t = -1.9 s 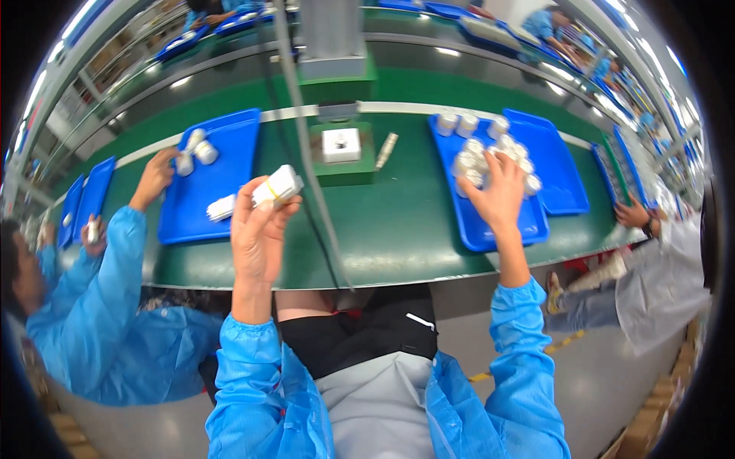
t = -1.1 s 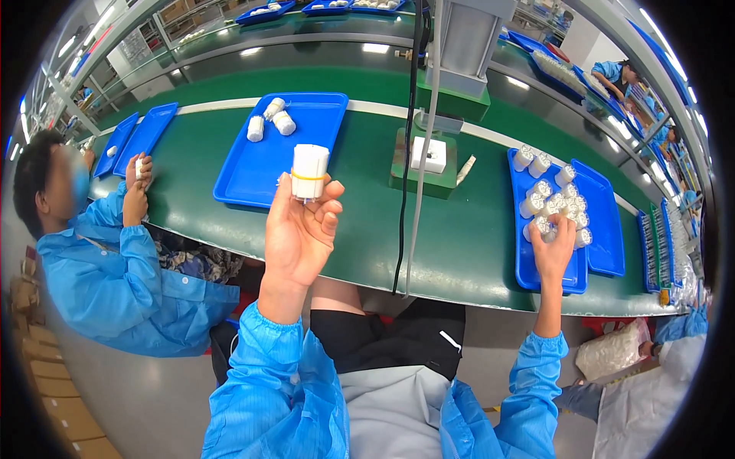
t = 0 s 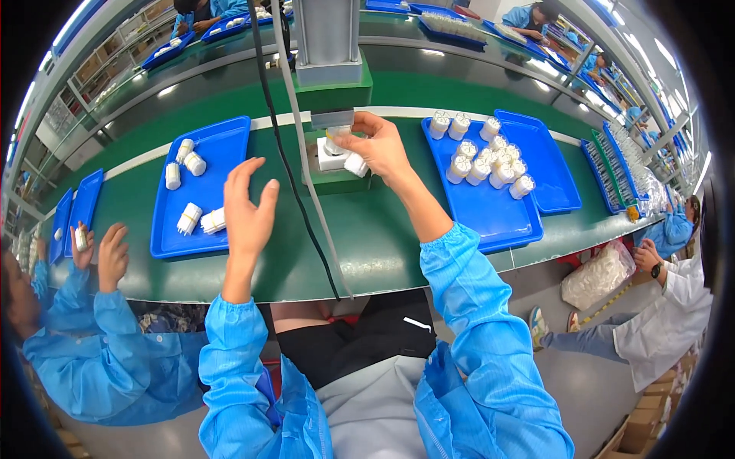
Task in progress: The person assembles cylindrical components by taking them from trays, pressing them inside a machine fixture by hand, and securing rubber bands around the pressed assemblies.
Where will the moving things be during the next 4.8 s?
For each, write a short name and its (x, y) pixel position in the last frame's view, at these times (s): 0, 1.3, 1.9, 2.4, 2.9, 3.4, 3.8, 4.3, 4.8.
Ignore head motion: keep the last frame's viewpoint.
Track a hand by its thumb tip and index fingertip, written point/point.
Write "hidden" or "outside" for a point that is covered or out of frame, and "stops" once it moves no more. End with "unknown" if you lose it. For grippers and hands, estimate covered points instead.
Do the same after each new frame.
white cylindrical component with rubber band: (338, 140) (334, 142) (330, 150) (335, 149) (340, 149) (332, 140) (329, 151) (304, 145) (317, 216)
white cylindrical component with rubber band: (357, 164) (363, 201) (363, 201) (363, 201) (363, 201) (363, 201) (363, 201) (388, 216) (380, 179)
left hand: (271, 184)/(260, 161) (336, 150)/(324, 132) (330, 156)/(323, 144) (326, 153)/(322, 144) (321, 151)/(316, 140) (330, 154)/(319, 140) (331, 155)/(324, 141) (315, 153)/(302, 138) (320, 231)/(312, 202)
right hand: (335, 139)/(340, 119) (345, 166)/(348, 131) (338, 179)/(346, 143) (338, 179)/(341, 144) (337, 178)/(339, 143) (342, 178)/(344, 142) (344, 178)/(344, 146) (367, 225)/(375, 189) (365, 192)/(372, 163)

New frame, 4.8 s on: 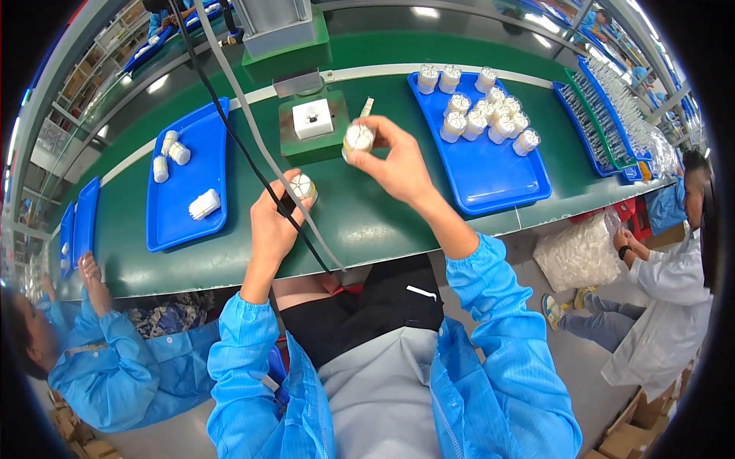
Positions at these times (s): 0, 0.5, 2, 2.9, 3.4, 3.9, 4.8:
white cylindrical component with rubber band: (301, 188) (205, 167) (168, 220) stops
white cylindrical component with rubber band: (358, 141) (308, 103) hidden (301, 106) (303, 109) (303, 103) (293, 171)
left hand: (309, 203)/(297, 174) (210, 170)/(194, 159) (311, 121)/(308, 112) (309, 117)/(305, 104) (308, 122)/(302, 107) (305, 121)/(295, 102) (295, 173)/(286, 158)
right hand: (350, 157)/(355, 126) (304, 113)/(308, 91) (319, 120)/(321, 105) (322, 118)/(323, 104) (319, 119)/(320, 103) (316, 121)/(321, 97) (448, 140)/(458, 118)

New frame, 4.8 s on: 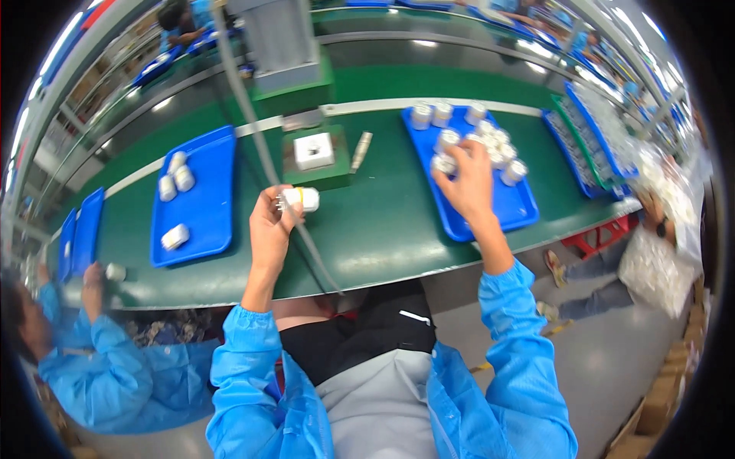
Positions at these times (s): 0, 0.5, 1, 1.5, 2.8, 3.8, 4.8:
white cylindrical component with rubber band: (300, 200) (129, 252) (162, 217) (185, 212) stops
white cylindrical component with rubber band: (443, 166) (452, 168) (391, 147) (326, 137) (318, 152) (314, 144) (316, 156)
white cylindrical component with rubber band: (466, 160) (467, 162) (405, 175) (340, 163) (345, 191) stops
left hand: (298, 201)/(290, 187) (183, 229)/(219, 197) (177, 209)/(206, 199) (202, 207)/(179, 198) (326, 149)/(314, 137) stops
right hand: (441, 172)/(450, 151) (447, 171)/(457, 153) (410, 136)/(397, 138) (324, 140)/(334, 118) (330, 174)/(332, 137) stops

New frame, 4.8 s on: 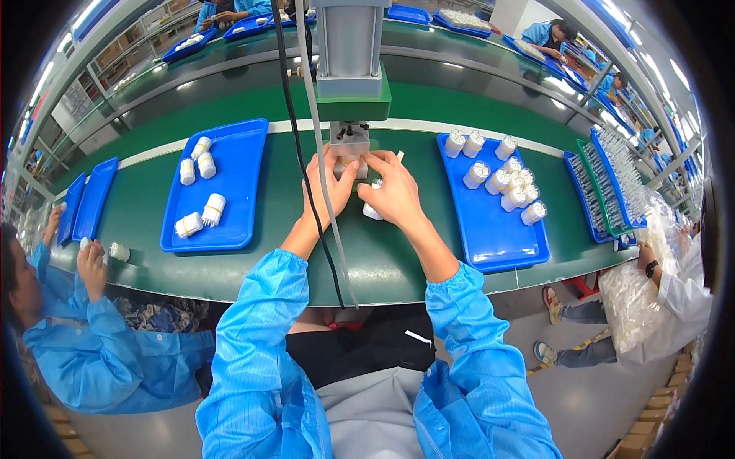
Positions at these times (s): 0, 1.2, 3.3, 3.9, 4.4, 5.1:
white cylindrical component with rubber band: (348, 168) (328, 215) (230, 194) stops
white cylindrical component with rubber band: (373, 208) (393, 210) (350, 152) hidden hidden (340, 151)
left hand: (356, 166)/(347, 148) (338, 224)/(326, 197) (339, 160)/(337, 145) (350, 163)/(346, 151) (347, 163)/(342, 154) (337, 160)/(334, 150)
right hand: (363, 187)/(365, 156) (380, 223)/(388, 195) (348, 161)/(359, 142) (356, 164)/(361, 146) (360, 164)/(362, 150) (352, 163)/(355, 146)

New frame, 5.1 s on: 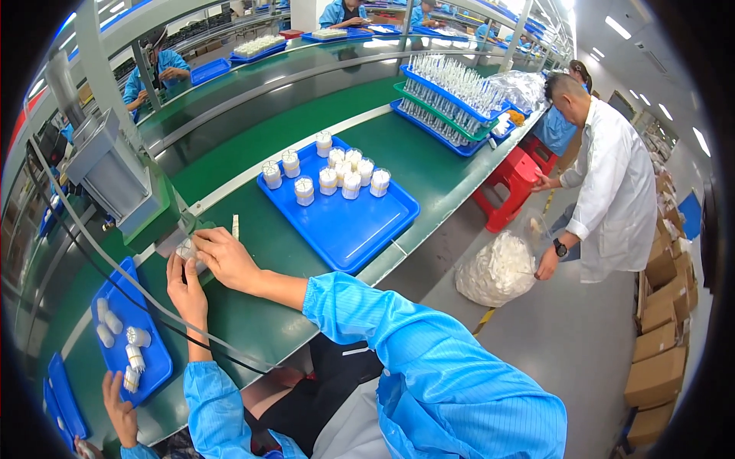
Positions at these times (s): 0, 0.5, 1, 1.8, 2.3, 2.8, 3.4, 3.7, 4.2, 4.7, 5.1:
white cylindrical component with rubber band: (187, 250) (189, 252) (191, 254) (195, 251) (206, 281) (219, 307) (155, 356) stops
white cylindrical component with rubber band: (351, 185) (351, 185) (351, 185) (351, 185) (351, 185) (351, 185) (353, 189) (350, 186) (217, 230) (197, 243) (196, 246)
white cylindrical component with rubber band: (379, 182) (379, 182) (379, 182) (379, 182) (379, 182) (379, 182) (368, 193) (364, 173) (236, 251) (220, 252) (225, 261)
left hand: (191, 259)/(186, 251) (194, 260)/(190, 255) (197, 258)/(189, 251) (197, 257)/(189, 249) (221, 287)/(198, 269) (228, 307)/(214, 296) (154, 355)/(137, 345) (162, 347)/(144, 336) (189, 281)/(176, 263) (197, 272)/(187, 254) (197, 259)/(182, 246)
right hand: (200, 255)/(195, 238) (205, 255)/(200, 239) (205, 253)/(199, 239) (207, 250)/(201, 237) (220, 289)/(211, 262) (243, 316)/(225, 289) (351, 202)/(360, 175) (346, 190)/(354, 165) (217, 241)/(216, 215) (199, 250)/(196, 229) (205, 257)/(200, 226)

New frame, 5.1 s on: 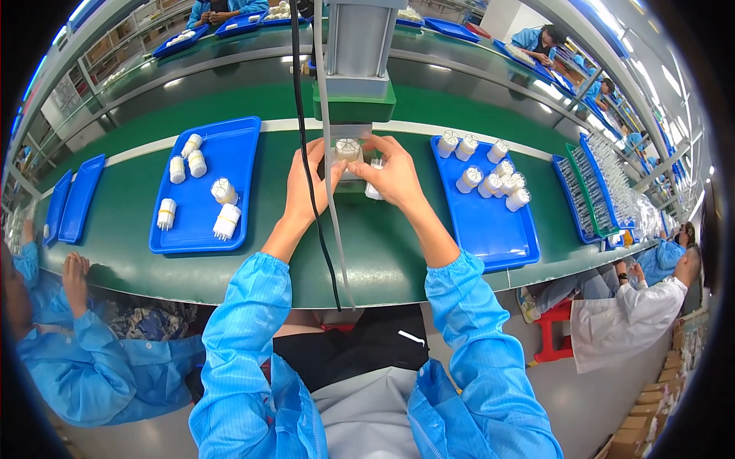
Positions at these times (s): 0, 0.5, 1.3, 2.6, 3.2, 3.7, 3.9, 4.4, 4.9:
white cylindrical component with rubber band: (347, 151) (345, 152) (344, 157) (351, 164) (346, 159) (346, 163) (342, 153) (313, 203) (313, 219)
white cylindrical component with rubber band: (374, 184) (368, 210) (368, 210) (368, 210) (368, 210) (368, 210) (373, 215) (387, 227) (372, 156)
left hand: (343, 164)/(332, 142) (346, 160)/(338, 144) (346, 164)/(335, 149) (350, 164)/(342, 145) (349, 166)/(338, 149) (348, 164)/(341, 150) (343, 160)/(331, 146) (316, 210)/(305, 185) (316, 232)/(308, 206)
right hand: (352, 167)/(362, 138) (355, 187)/(359, 148) (357, 190)/(358, 153) (360, 189)/(361, 152) (359, 189)/(358, 156) (361, 188)/(359, 156) (355, 191)/(355, 154) (378, 241)/(379, 212) (354, 167)/(369, 135)

